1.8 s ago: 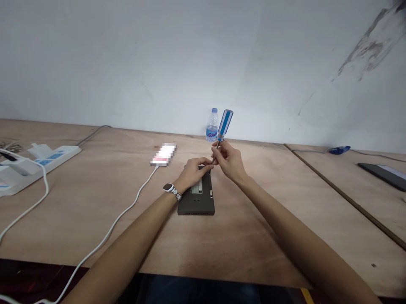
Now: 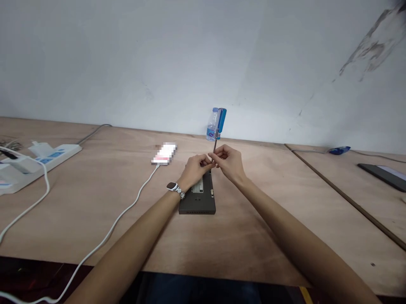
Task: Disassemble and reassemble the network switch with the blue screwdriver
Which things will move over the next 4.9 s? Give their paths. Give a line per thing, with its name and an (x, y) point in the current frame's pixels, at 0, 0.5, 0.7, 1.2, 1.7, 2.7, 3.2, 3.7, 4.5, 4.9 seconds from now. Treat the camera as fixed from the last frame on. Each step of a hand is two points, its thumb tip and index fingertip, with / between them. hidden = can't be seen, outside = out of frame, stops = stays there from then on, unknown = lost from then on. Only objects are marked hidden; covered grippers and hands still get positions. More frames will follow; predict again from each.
blue-handled screwdriver: (216, 139) (217, 139) (218, 139) (217, 139) (217, 138) (236, 137) (223, 172) (225, 174) (223, 179) (228, 183)
network switch body with circuit board: (198, 192) (198, 192) (198, 192) (198, 192) (198, 192) (198, 192) (207, 190) stops
left hand: (217, 163)/(211, 167) (216, 164)/(212, 167) (218, 164)/(212, 167) (217, 164)/(211, 168) (214, 165)/(215, 167) (208, 172)/(207, 174) (213, 170)/(215, 170) (213, 169)/(214, 169) (215, 167)/(214, 167) (201, 159)/(201, 159)
right hand: (210, 154)/(214, 155) (211, 154)/(210, 150) (211, 151)/(214, 153) (211, 152)/(210, 146) (214, 151)/(211, 149) (224, 144)/(225, 149) (222, 170)/(223, 173) (222, 173)/(223, 177) (222, 175)/(220, 180) (225, 178)/(232, 186)

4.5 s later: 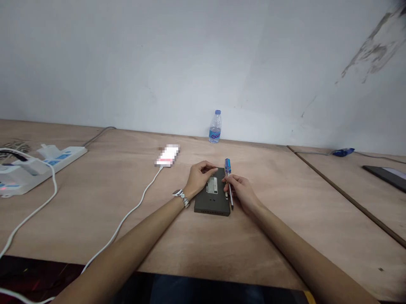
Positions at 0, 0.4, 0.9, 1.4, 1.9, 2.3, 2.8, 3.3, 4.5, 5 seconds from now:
blue-handled screwdriver: (229, 182) (234, 185) (235, 189) (242, 210) (242, 210) (242, 210) (242, 210) (242, 210) (242, 210) (244, 189)
network switch body with circuit board: (213, 192) (213, 191) (213, 191) (214, 190) (217, 179) (214, 199) (202, 186) (211, 193) (218, 202) (218, 202)
dark gray metal switch cover: hidden hidden hidden hidden hidden (217, 180) (219, 183) (251, 164) (209, 162) (204, 158)
left hand: (218, 169)/(217, 169) (205, 161)/(204, 161) (197, 168)/(197, 169) (208, 177)/(207, 168) (205, 170)/(205, 154) (201, 162)/(210, 174) (206, 168)/(209, 173) (203, 171)/(203, 182) (210, 184)/(205, 176) (220, 166)/(220, 167)
right hand: (225, 177)/(223, 182) (228, 181)/(236, 188) (230, 184)/(238, 196) (222, 187)/(227, 188) (225, 178)/(225, 166) (229, 188)/(230, 183) (230, 177)/(229, 187) (269, 157)/(255, 160) (213, 165)/(212, 157) (236, 189)/(242, 195)

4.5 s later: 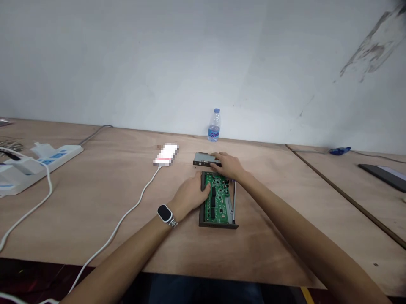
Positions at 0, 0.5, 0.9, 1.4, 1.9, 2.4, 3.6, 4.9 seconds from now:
blue-handled screwdriver: (234, 193) (238, 188) (240, 171) (216, 142) (216, 145) stops
left hand: (209, 183)/(204, 174) (219, 164)/(219, 166) (218, 165)/(220, 168) (213, 164)/(216, 164) (213, 166)/(215, 167) (212, 165)/(212, 166) (213, 166)/(212, 168) (213, 166)/(216, 165)
right hand: (213, 163)/(211, 156) (235, 187)/(242, 194) (233, 168)/(238, 171) (208, 149)/(209, 148) (211, 152)/(208, 149) (211, 152)/(207, 148) (211, 145)/(218, 148) (213, 145)/(217, 149)

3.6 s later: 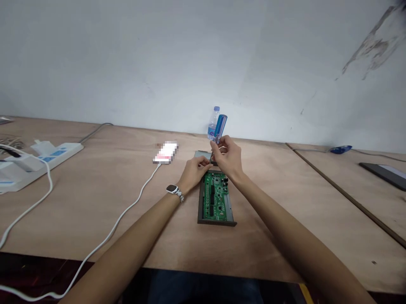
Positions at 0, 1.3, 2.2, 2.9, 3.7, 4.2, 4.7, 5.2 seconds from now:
right hand: (211, 142)/(217, 146) (213, 142)/(216, 147) (209, 149)/(213, 152) (208, 149)/(214, 154) (207, 151)/(209, 156) stops

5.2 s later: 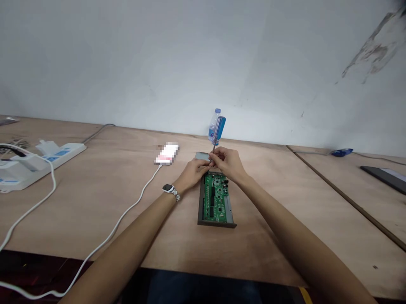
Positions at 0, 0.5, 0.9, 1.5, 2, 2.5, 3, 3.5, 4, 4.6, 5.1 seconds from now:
blue-handled screwdriver: (215, 144) (215, 144) (214, 144) (214, 144) (215, 144) (215, 144) (237, 149) (247, 169) (249, 169) (247, 170) (245, 170)
left hand: (211, 166)/(214, 166) (212, 167)/(213, 166) (212, 166)/(212, 167) (211, 166)/(211, 166) (211, 167)/(211, 168) (211, 167)/(211, 167) (202, 173)/(204, 172) (205, 182)/(206, 179) (208, 179)/(208, 181) (202, 169)/(203, 170) (202, 163)/(200, 164)
right hand: (208, 154)/(210, 158) (209, 153)/(212, 158) (208, 154)/(212, 155) (208, 155)/(212, 159) (209, 155)/(212, 157) (210, 158)/(213, 162) (220, 162)/(222, 164) (228, 171)/(231, 172) stops

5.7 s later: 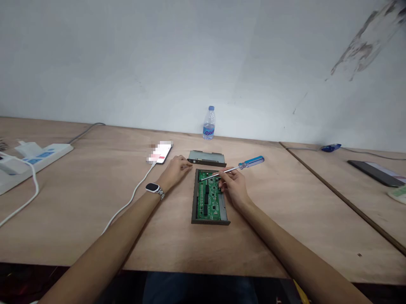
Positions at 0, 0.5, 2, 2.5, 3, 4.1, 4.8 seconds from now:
blue-handled screwdriver: (236, 167) (237, 167) (210, 142) (212, 142) (211, 142) (214, 144) (214, 143)
left hand: (192, 167)/(193, 167) (193, 166)/(195, 169) (203, 165)/(208, 163) (207, 165)/(207, 167) (206, 165)/(206, 167) (209, 165)/(210, 166) (209, 166)/(210, 166)
right hand: (219, 171)/(222, 172) (219, 171)/(222, 172) (201, 151)/(201, 151) (203, 152)/(202, 152) (203, 154)/(208, 158) (209, 144)/(212, 146) (208, 143)/(216, 148)

